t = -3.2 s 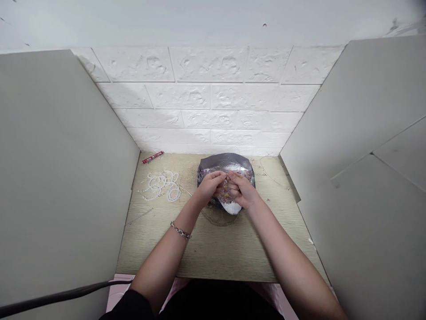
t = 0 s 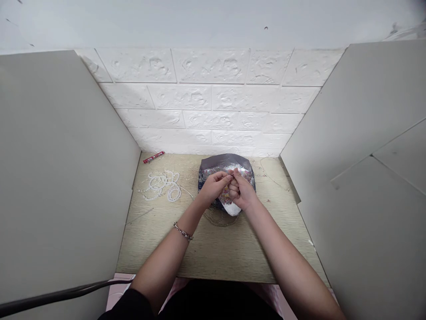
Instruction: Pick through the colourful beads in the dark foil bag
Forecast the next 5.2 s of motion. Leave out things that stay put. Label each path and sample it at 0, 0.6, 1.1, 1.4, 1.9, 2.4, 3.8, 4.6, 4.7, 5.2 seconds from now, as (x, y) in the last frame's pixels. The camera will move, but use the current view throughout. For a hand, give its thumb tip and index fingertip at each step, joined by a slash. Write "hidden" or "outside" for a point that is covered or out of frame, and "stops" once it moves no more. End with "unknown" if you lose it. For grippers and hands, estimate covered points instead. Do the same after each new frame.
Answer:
left hand: (234, 177)/(231, 181) (234, 176)/(230, 181) (234, 176)/(230, 182) (233, 175)/(230, 182) (232, 175)/(230, 180) (232, 175)/(229, 180) (228, 175)/(225, 182) (229, 175)/(232, 178) (231, 177)/(233, 180) (228, 184)/(229, 194)
right hand: (236, 169)/(231, 174) (233, 170)/(228, 174) (234, 169)/(229, 173) (235, 169)/(230, 172) (235, 169)/(230, 172) (234, 170)/(229, 172) (229, 177)/(224, 174) (233, 175)/(228, 176) (233, 175)/(229, 175) (267, 164)/(264, 165)

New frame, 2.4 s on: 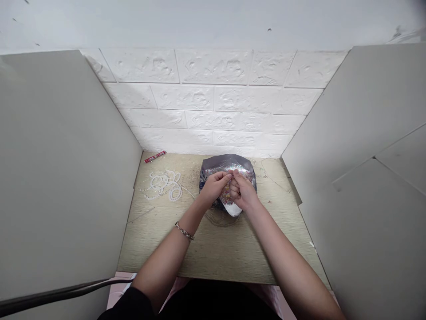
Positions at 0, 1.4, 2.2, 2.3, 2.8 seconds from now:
left hand: (233, 175)/(231, 181) (230, 176)/(226, 182) (231, 175)/(233, 178) (232, 177)/(234, 180) (229, 184)/(230, 194)
right hand: (235, 170)/(230, 172) (231, 178)/(226, 175) (234, 176)/(229, 177) (235, 176)/(230, 175) (269, 165)/(266, 165)

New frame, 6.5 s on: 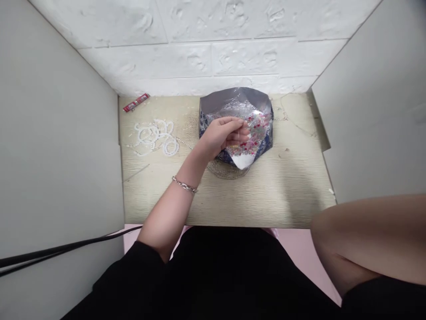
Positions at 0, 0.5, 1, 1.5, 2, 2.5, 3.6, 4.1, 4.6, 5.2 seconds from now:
thin thread strung with small beads: (244, 124) (242, 122) (237, 120) (245, 120) (243, 118) (244, 119) (235, 112) (235, 115) (234, 113) (235, 117)
left hand: (244, 120)/(248, 125) (242, 119)/(246, 125) (235, 116)/(240, 123) (241, 126)/(246, 124) (240, 122)/(242, 121) (240, 125)/(238, 125) (235, 111)/(233, 115) (233, 114)/(234, 115) (229, 113)/(232, 116) (234, 115)/(235, 118)

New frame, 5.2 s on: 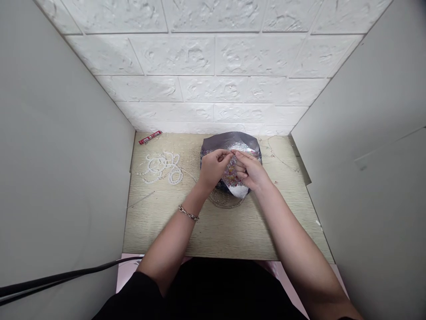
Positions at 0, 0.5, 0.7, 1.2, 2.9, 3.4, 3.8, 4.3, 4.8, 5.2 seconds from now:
left hand: (232, 156)/(233, 157) (233, 155)/(233, 158) (232, 154)/(232, 158) (231, 154)/(230, 159) (235, 153)/(232, 161) (236, 155)/(238, 159) (231, 161)/(232, 168) (237, 165)/(243, 166) (232, 162)/(233, 170) (225, 155)/(226, 161)
right hand: (237, 153)/(233, 152) (236, 153)/(233, 152) (237, 153)/(233, 152) (236, 153)/(233, 152) (236, 154)/(231, 156) (239, 154)/(232, 153) (241, 151)/(234, 154) (236, 154)/(233, 158) (241, 151)/(235, 154) (242, 170)/(238, 172)

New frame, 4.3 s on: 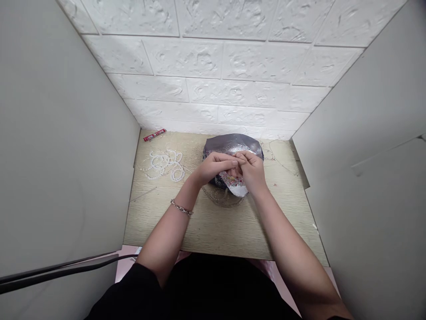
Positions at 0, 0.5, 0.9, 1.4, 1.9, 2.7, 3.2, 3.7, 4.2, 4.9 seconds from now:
thin thread strung with small beads: (240, 160) (237, 158) (228, 156) (231, 157) (232, 156) (232, 155) (230, 154) (231, 154) stops
left hand: (237, 165)/(243, 166) (233, 162)/(234, 170) (227, 155)/(227, 161) (231, 157)/(230, 162) (233, 156)/(233, 164) (231, 153)/(235, 159) (230, 153)/(233, 158) (230, 153)/(233, 158) (229, 152)/(233, 158) (231, 152)/(234, 154)
right hand: (237, 155)/(234, 158) (242, 152)/(236, 155) (242, 171)/(239, 173) (238, 173)/(234, 174) (237, 174)/(232, 174) (237, 175)/(233, 175) (233, 176)/(229, 176) (239, 162)/(240, 164) (228, 176)/(227, 178) (240, 155)/(238, 155)

